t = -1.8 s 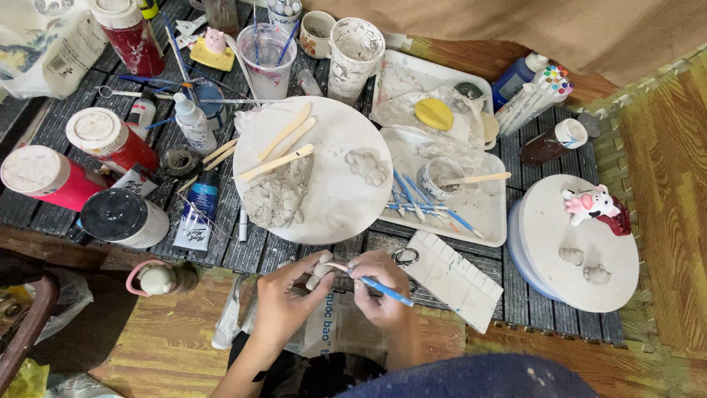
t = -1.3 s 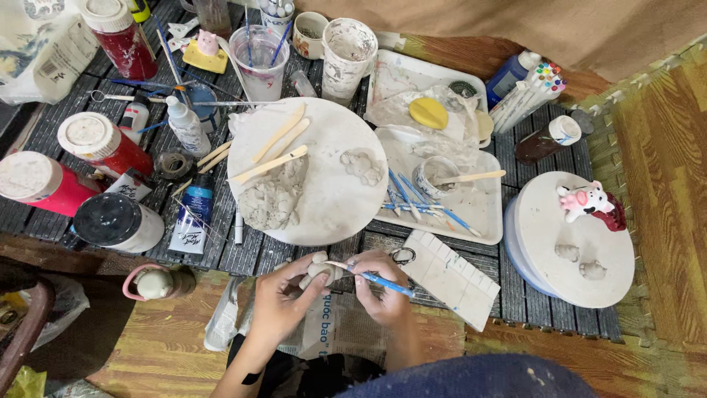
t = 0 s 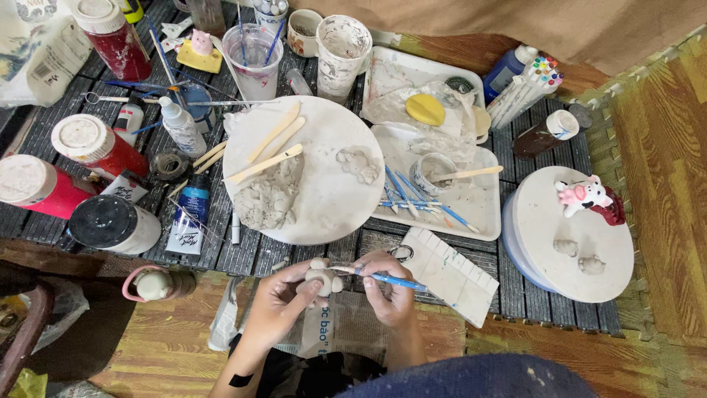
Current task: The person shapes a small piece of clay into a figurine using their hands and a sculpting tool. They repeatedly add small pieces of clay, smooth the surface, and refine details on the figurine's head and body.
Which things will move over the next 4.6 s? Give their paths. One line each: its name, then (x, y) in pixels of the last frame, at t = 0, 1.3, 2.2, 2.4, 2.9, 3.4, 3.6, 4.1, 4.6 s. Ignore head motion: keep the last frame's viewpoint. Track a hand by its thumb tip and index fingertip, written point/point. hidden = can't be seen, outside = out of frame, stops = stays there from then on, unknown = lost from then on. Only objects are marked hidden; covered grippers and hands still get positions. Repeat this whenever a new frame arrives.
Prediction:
small gray clay figurine: (320, 277) (313, 272) (316, 263) (323, 266) (325, 274) (320, 276) (317, 274) (321, 277) (323, 278)
blue sculpting tool with curved white tip: (380, 276) (365, 286) (368, 273) (372, 266) (372, 260) (370, 259) (370, 260) (376, 263) (377, 262)
left hand: (317, 285)/(323, 263) (323, 279)/(312, 250) (323, 272)/(314, 245) (326, 279)/(321, 251) (330, 288)/(327, 258) (332, 283)/(319, 253) (327, 286)/(318, 265) (331, 286)/(324, 264) (335, 286)/(327, 266)
right hand: (364, 276)/(365, 273) (349, 282)/(346, 276) (345, 272)/(351, 267) (341, 263)/(352, 259) (342, 270)/(350, 259) (341, 274)/(350, 258) (337, 269)/(355, 259) (343, 272)/(361, 262) (345, 271)/(363, 261)

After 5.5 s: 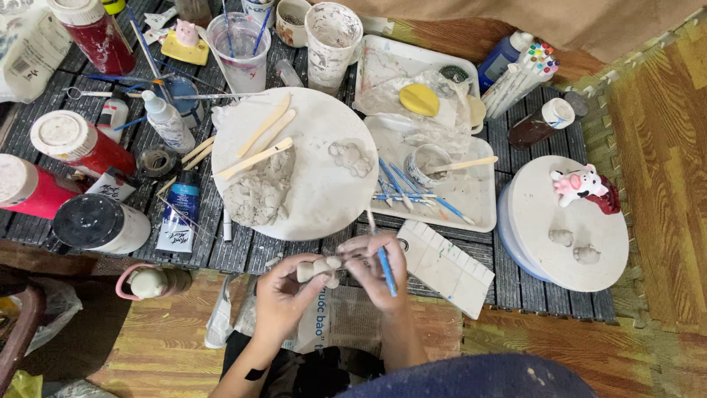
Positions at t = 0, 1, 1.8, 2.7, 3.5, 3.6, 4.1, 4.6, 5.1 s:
small gray clay figurine: (319, 270) (317, 275) (318, 269) (316, 269) (311, 262) (311, 262) (313, 266) (302, 263) (305, 265)
blue sculpting tool with curved white tip: (382, 255) (374, 255) (372, 248) (369, 262) (370, 263) (369, 260) (368, 260) (377, 280) (367, 277)
left hand: (326, 279)/(322, 257) (321, 277)/(321, 265) (325, 277)/(318, 259) (324, 275)/(317, 258) (312, 266)/(304, 255) (311, 270)/(303, 248) (317, 277)/(311, 256) (299, 265)/(294, 252) (307, 269)/(301, 259)
right hand: (350, 263)/(364, 254) (343, 270)/(359, 259) (338, 262)/(358, 249) (337, 264)/(359, 261) (338, 271)/(357, 259) (336, 269)/(356, 257) (337, 265)/(354, 258) (364, 268)/(366, 267) (351, 270)/(359, 266)

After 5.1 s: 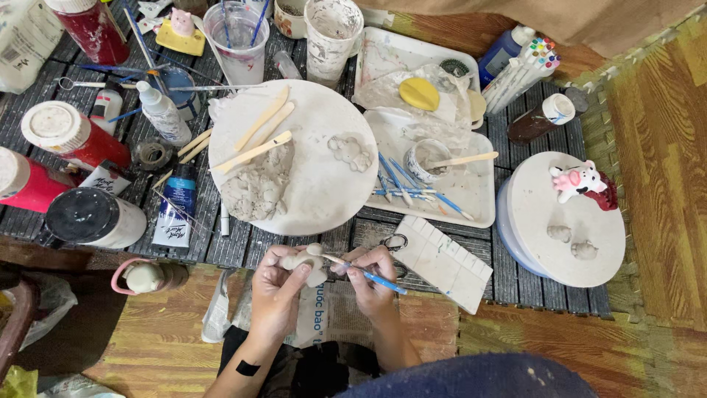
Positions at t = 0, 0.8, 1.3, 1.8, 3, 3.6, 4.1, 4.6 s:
blue sculpting tool with curved white tip: (367, 275) (367, 276) (362, 276) (361, 275) (358, 277) (378, 280) (355, 281) (352, 279)
right hand: (350, 268)/(359, 264) (350, 269)/(359, 265) (344, 270)/(355, 266) (342, 267)/(353, 264) (337, 269)/(348, 266) (363, 268)/(355, 260) (338, 270)/(336, 258) (338, 266)/(338, 257)

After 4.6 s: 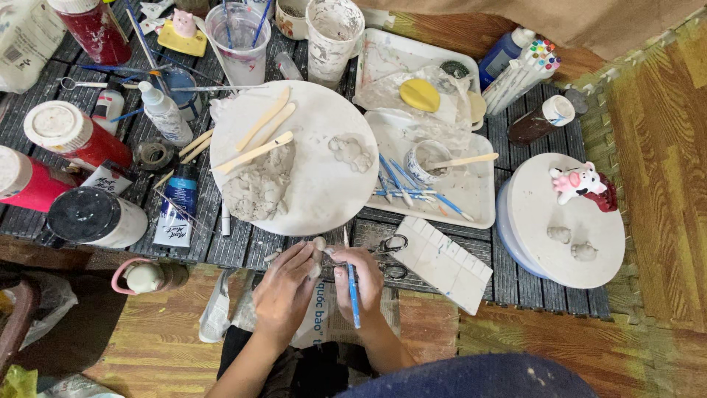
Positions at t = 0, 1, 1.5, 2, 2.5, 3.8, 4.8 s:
small gray clay figurine: (315, 254) (304, 260) (298, 263) (301, 270) (301, 268) (306, 261) (306, 256)
blue sculpting tool with curved white tip: (352, 279) (366, 273) (360, 281) (363, 253) (362, 253) (364, 257) (352, 278)
left hand: (319, 267)/(311, 259) (293, 250)/(313, 245) (293, 248)/(322, 254) (304, 257)/(327, 266) (303, 253)/(326, 265) (297, 249)/(322, 250) (297, 254)/(298, 241)
right hand: (338, 266)/(338, 256) (341, 266)/(346, 256) (342, 277)/(348, 273) (349, 255)/(348, 252) (349, 257)/(349, 252) (343, 256)/(348, 252) (338, 274)/(332, 261)

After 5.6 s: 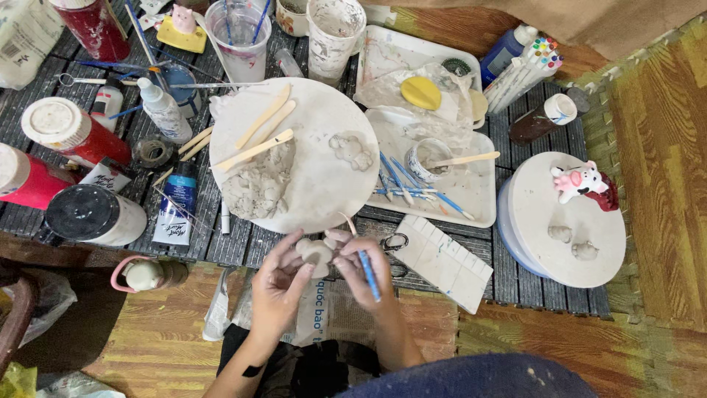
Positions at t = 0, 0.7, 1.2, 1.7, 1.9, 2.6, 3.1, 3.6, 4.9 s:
small gray clay figurine: (316, 255) (322, 258) (334, 254) (326, 259) (327, 260) (337, 259) (335, 261) (338, 261) (342, 255)
blue sculpting tool with curved white tip: (365, 260) (378, 254) (372, 256) (369, 275) (370, 276) (381, 259) (379, 268) (384, 261) (384, 256)
left hand: (312, 267)/(299, 231) (320, 276)/(311, 239) (328, 281)/(316, 249) (317, 262)/(314, 243) (315, 263)/(313, 246) (311, 267)/(312, 238) (319, 265)/(317, 247) (323, 281)/(320, 245) (313, 271)/(317, 241)
right hand: (337, 258)/(344, 248) (352, 256)/(358, 246) (342, 258)/(357, 247) (327, 276)/(357, 267) (330, 275)/(358, 268) (346, 267)/(367, 252) (341, 273)/(364, 263) (350, 268)/(369, 257) (352, 261)/(369, 251)

